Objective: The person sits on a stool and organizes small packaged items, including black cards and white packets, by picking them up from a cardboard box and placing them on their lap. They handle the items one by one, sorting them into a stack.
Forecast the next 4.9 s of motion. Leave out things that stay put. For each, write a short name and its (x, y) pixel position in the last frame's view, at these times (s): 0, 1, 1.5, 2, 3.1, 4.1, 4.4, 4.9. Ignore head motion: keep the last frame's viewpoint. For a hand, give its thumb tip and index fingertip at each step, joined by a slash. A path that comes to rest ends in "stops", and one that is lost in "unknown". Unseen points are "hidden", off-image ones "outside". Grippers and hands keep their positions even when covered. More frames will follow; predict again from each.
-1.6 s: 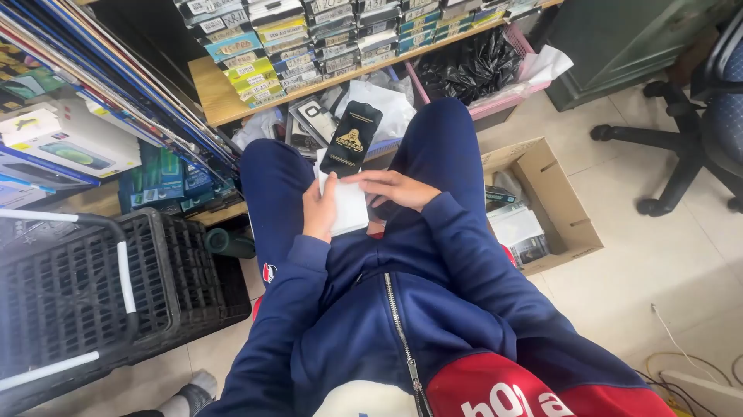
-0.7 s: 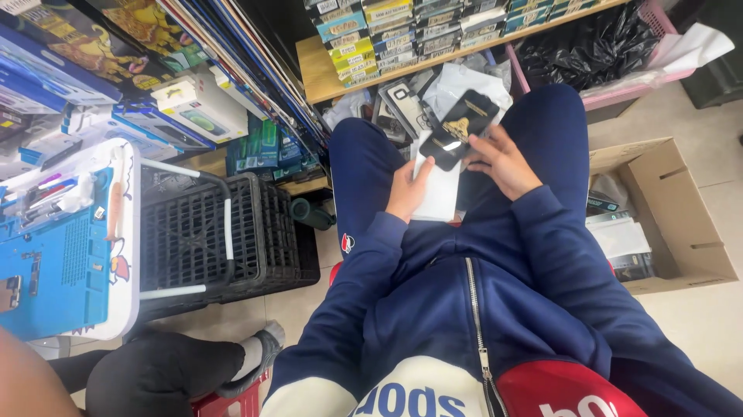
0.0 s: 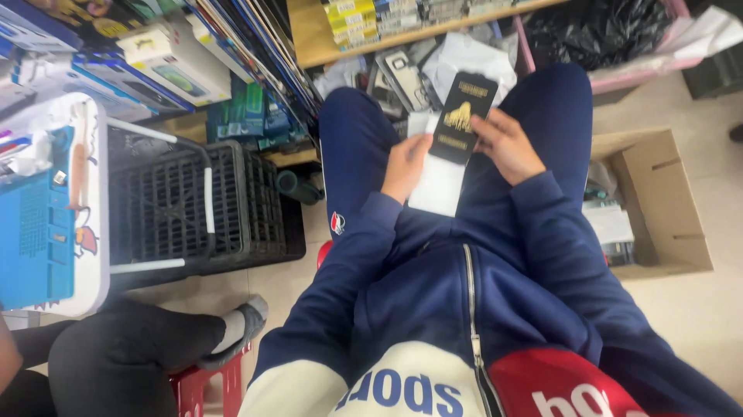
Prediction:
black screen protector with gold print: (463, 117) (494, 82) (501, 81) (475, 100) hidden hidden hidden hidden
white paper sleeve: (440, 176) (441, 162) (442, 164) (443, 167) (442, 163) (608, 225) (587, 230) (602, 224)
stack of white packets: (427, 164) (422, 151) (424, 152) (427, 154) (425, 156) (439, 174) (441, 184) (457, 167)
left hand: (431, 134)/(431, 134) (429, 133)/(435, 137) (435, 132)/(436, 135) (438, 133)/(442, 137) (442, 134)/(439, 134) (445, 159)/(450, 158) (452, 158)/(455, 157) (460, 150)/(467, 147)
right hand: (469, 118)/(464, 119) (499, 96)/(495, 86) (506, 94)/(501, 91) (479, 110)/(472, 104) (468, 127)/(459, 124) (645, 229)/(647, 230) (612, 234)/(618, 235) (677, 193)/(669, 195)

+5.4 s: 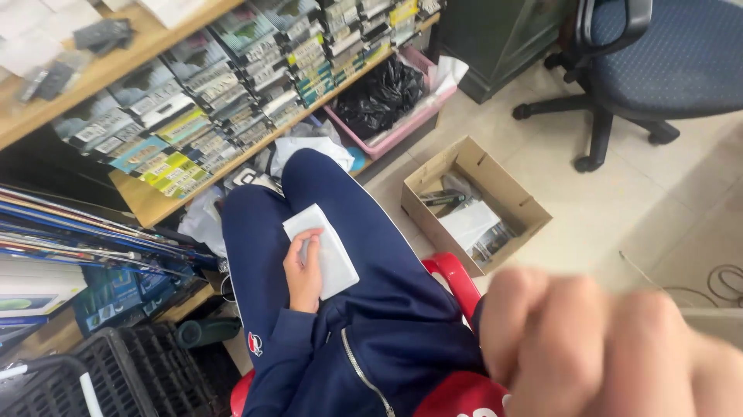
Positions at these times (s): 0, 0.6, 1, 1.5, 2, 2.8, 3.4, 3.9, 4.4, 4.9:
black screen protector with gold print: hidden hidden hidden hidden hidden hidden hidden (318, 191) (309, 202) (295, 206)
white paper sleeve: hidden hidden hidden hidden (303, 240) (306, 244) (311, 248) (312, 250) (303, 251) (280, 240)
stack of white packets: (322, 251) (316, 253) (300, 261) (299, 254) (296, 248) (302, 255) stops
left hand: (312, 237)/(321, 232) (310, 241)/(318, 235) (300, 241)/(305, 235) (296, 238)/(291, 226) (293, 233)/(273, 218) (302, 235)/(296, 228) (309, 235)/(310, 236) (305, 233)/(308, 235) (298, 230)/(303, 229) (288, 231)/(295, 230)
right hand: (540, 253)/(571, 299) (424, 333)/(473, 340) (467, 392)/(484, 367) (307, 191)/(314, 191) (309, 211)/(305, 194) (308, 197)/(302, 207) (306, 204)/(307, 211) (323, 180)/(330, 197) (315, 185)/(316, 197) (297, 229)/(281, 217)

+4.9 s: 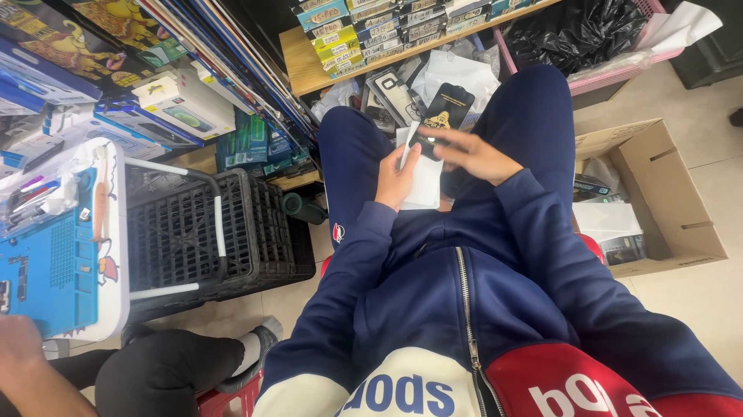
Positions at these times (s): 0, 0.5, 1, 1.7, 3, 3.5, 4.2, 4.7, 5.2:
black screen protector with gold print: (442, 120) (429, 119) (444, 124) (445, 123) (444, 127) (427, 116) (447, 128) stops
right hand: (435, 144)/(423, 127) (437, 134)/(426, 124) (462, 110)/(455, 91) (435, 140)/(423, 131) (458, 114)/(457, 94) (434, 148)/(420, 150) (447, 126)/(435, 112) (441, 133)/(429, 122) (440, 133)/(427, 126)

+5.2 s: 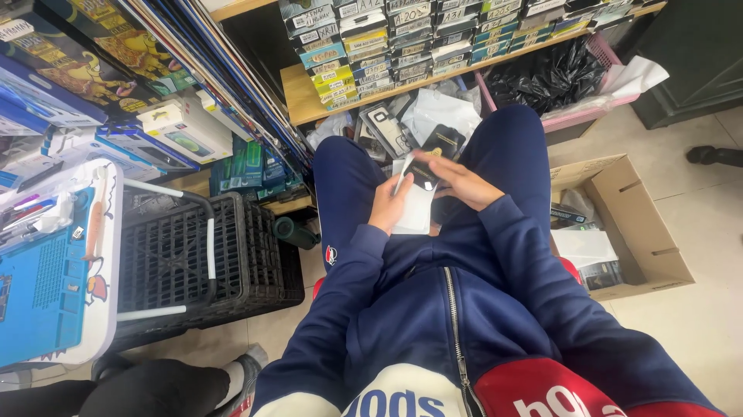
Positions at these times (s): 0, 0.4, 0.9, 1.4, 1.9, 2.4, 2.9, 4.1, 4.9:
right hand: (429, 160)/(417, 154) (419, 176)/(408, 168) (431, 159)/(419, 149) (447, 141)/(437, 130) (430, 161)/(417, 152) (422, 171)/(409, 169) (423, 174)/(409, 169) (449, 143)/(447, 125) (421, 170)/(408, 159)

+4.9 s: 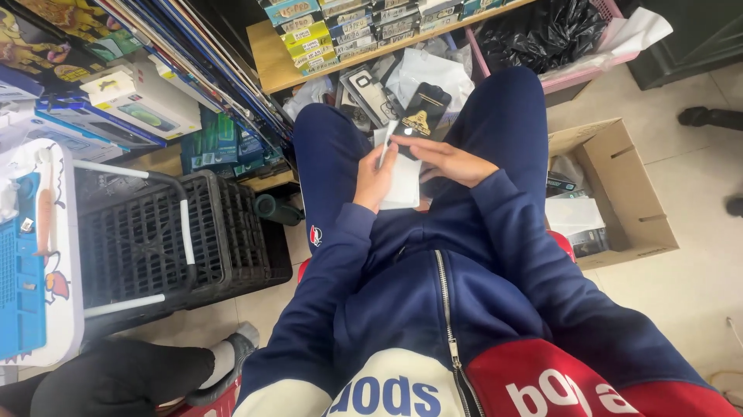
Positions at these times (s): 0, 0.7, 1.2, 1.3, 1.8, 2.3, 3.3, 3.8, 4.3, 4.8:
black screen protector with gold print: (420, 118) (412, 123) (405, 115) (405, 115) (425, 127) (424, 128) (425, 129) (428, 125) (430, 119) (443, 104)
white paper sleeve: (385, 146) (381, 147) (375, 146) (377, 144) (388, 151) (387, 151) (403, 176) (417, 174) (410, 180) (408, 176)
left hand: (398, 142)/(404, 143) (391, 140)/(394, 140) (387, 140)/(388, 139) (389, 140)/(389, 139) (400, 147)/(403, 144) (400, 146)/(402, 145) (397, 142)/(407, 147) (407, 155)/(414, 155) (411, 153)/(412, 156) (406, 150)/(407, 154)
right hand: (408, 145)/(393, 133) (424, 128)/(412, 116) (411, 156)/(396, 160) (417, 140)/(402, 141) (408, 148)/(392, 137) (408, 147)/(391, 141) (425, 127)/(420, 132) (428, 121)/(424, 126) (431, 118)/(429, 125) (441, 111)/(438, 112)

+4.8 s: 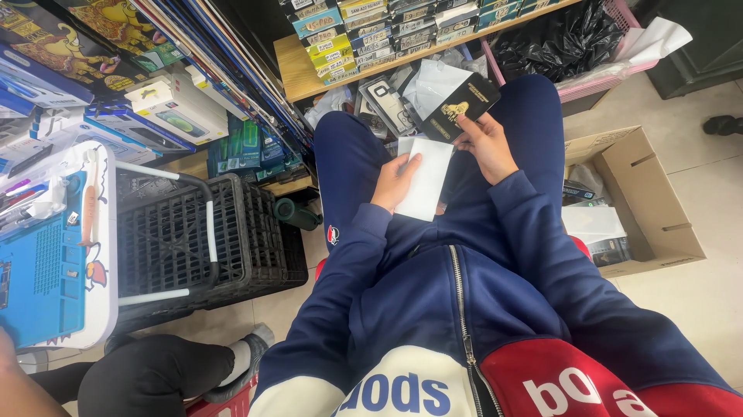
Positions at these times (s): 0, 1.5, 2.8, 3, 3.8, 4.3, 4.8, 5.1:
white paper sleeve: (425, 178) (431, 169) (600, 223) stops
left hand: (424, 154)/(424, 158) (411, 155)/(413, 154) (429, 173)/(436, 168) (428, 172)/(436, 167) (430, 169)/(439, 163) (424, 164)/(435, 158) (427, 156)/(431, 147) (425, 152)/(423, 134)
right hand: (459, 115)/(455, 117) (444, 139)/(444, 128) (627, 223)/(636, 217) (648, 181)/(650, 179) (716, 355)/(736, 362) (493, 73)/(487, 59) (442, 131)/(439, 130) (445, 139)/(443, 129)

